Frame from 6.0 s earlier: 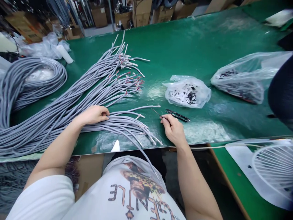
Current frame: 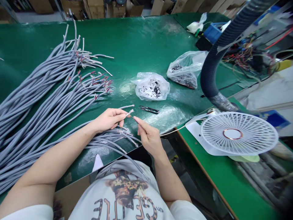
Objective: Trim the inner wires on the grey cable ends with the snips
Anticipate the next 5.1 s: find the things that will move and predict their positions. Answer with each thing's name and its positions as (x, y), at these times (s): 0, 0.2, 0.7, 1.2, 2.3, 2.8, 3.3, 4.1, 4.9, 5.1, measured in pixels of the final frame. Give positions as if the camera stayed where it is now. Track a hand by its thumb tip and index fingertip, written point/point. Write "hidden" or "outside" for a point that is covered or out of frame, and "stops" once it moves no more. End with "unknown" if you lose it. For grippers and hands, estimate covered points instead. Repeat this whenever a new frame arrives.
thin metal pick with black handle: (137, 122) (136, 121) (134, 120) (135, 120) (131, 118) (130, 118) (131, 118) (132, 118) (132, 119) (132, 121)
right hand: (140, 127)/(133, 117) (137, 124)/(131, 118) (138, 125)/(132, 121) (137, 124)/(131, 120) (135, 122)/(128, 119) (133, 121)/(129, 120) (131, 137)/(126, 138) (135, 121)/(129, 119) (134, 121)/(129, 122) (133, 120)/(128, 124)

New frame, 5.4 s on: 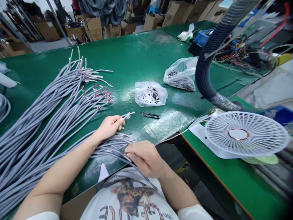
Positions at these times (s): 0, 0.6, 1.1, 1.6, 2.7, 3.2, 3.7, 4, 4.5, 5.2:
grey cable: (125, 118) (129, 122) (130, 123) (130, 126) (129, 125) (130, 126) (129, 121) (130, 124) (130, 126) (130, 132)
thin metal pick with black handle: (127, 153) (138, 128) (139, 128) (135, 130) (138, 129) (135, 128) (141, 126) (140, 130) (139, 130) (138, 134)
left hand: (126, 122)/(126, 128) (128, 124)/(126, 128) (128, 126)/(126, 129) (128, 127)/(127, 129) (128, 126)/(125, 127) (129, 127)/(125, 128) (127, 124)/(128, 125) (128, 125)/(129, 126) (128, 128)/(130, 127) (128, 131)/(130, 133)
right hand: (133, 141)/(127, 145) (141, 130)/(136, 129) (142, 130)/(136, 129) (134, 134)/(130, 136) (141, 131)/(137, 133) (135, 129)/(132, 133) (144, 129)/(139, 128) (143, 132)/(138, 131) (141, 132)/(136, 132) (138, 135)/(136, 138)

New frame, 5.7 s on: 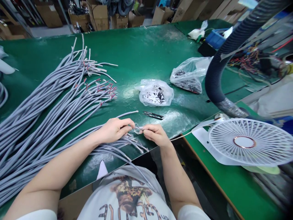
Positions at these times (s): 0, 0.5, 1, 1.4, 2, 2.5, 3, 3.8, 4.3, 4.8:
grey cable: (134, 127) (132, 121) (132, 121) (134, 123) (131, 118) (130, 117) (127, 116) (122, 114) (124, 115) (126, 116)
thin metal pick with black handle: (141, 129) (138, 141) (141, 127) (141, 123) (140, 125) (138, 122) (137, 117) (127, 118) hidden hidden
left hand: (130, 127)/(134, 129) (130, 123)/(136, 118) (130, 123)/(134, 115) (131, 126)/(133, 123) (129, 121)/(132, 118) (128, 119)/(130, 116) (127, 115)/(128, 116) unknown
right hand: (144, 131)/(140, 134) (142, 137)/(137, 140) (144, 130)/(139, 130) (143, 125)/(140, 126) (144, 128)/(140, 128) (133, 121)/(131, 119) (127, 117)/(126, 121) (124, 120)/(120, 117) unknown

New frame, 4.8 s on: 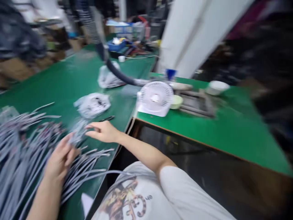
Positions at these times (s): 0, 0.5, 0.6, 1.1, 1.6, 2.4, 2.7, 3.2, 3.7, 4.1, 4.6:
grey cable: (71, 142) (73, 142) (73, 140) (69, 141) (63, 147) (65, 147) (66, 146) (65, 147) (61, 147) (57, 148) (53, 148)
thin metal pick with black handle: hidden hidden hidden (85, 136) (70, 149) (66, 154) (64, 156) (66, 156) (60, 157) (58, 162) (51, 165)
right hand: (85, 135)/(84, 129) (79, 142)/(77, 147) (84, 136)/(82, 140) (93, 131)/(86, 127) (84, 146)/(77, 137) (84, 148)/(76, 137) (84, 150)/(75, 139) (85, 147)/(76, 138) (83, 146)/(76, 132) (80, 151)/(74, 133) (76, 155)/(69, 139)

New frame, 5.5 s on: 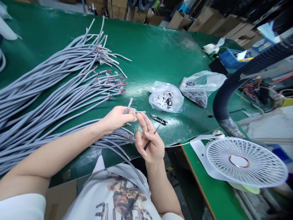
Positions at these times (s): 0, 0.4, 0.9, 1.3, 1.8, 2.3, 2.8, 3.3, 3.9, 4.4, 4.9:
grey cable: (128, 108) (131, 110) (129, 112) (127, 112) (130, 112) (134, 110) (136, 110) (140, 115) (139, 117) (139, 116) (142, 126)
thin metal pick with black handle: (152, 136) (164, 131) (173, 140) (168, 143) (170, 137) (150, 123) (152, 128) stops
black snips: (158, 119) (158, 119) (158, 119) (158, 119) (158, 119) (158, 119) (157, 119) (159, 128) (162, 130) (160, 127) (190, 121)
left hand: (137, 119)/(130, 119) (138, 120)/(134, 117) (140, 119)/(141, 114) (138, 116)/(138, 118) (138, 117)/(138, 112) (137, 114)/(132, 109) (140, 111)/(137, 108) (144, 114)/(135, 122) (143, 116)/(133, 123) (142, 115)/(133, 123) (145, 122)/(135, 130)
right hand: (145, 131)/(142, 114) (150, 126)/(150, 112) (152, 132)/(151, 111) (150, 137)/(148, 114) (151, 131)/(150, 113) (142, 124)/(140, 116) (157, 121)/(154, 117) (152, 127)/(150, 129) (149, 127)/(145, 129) (149, 125)/(145, 126) (176, 117)/(174, 117)

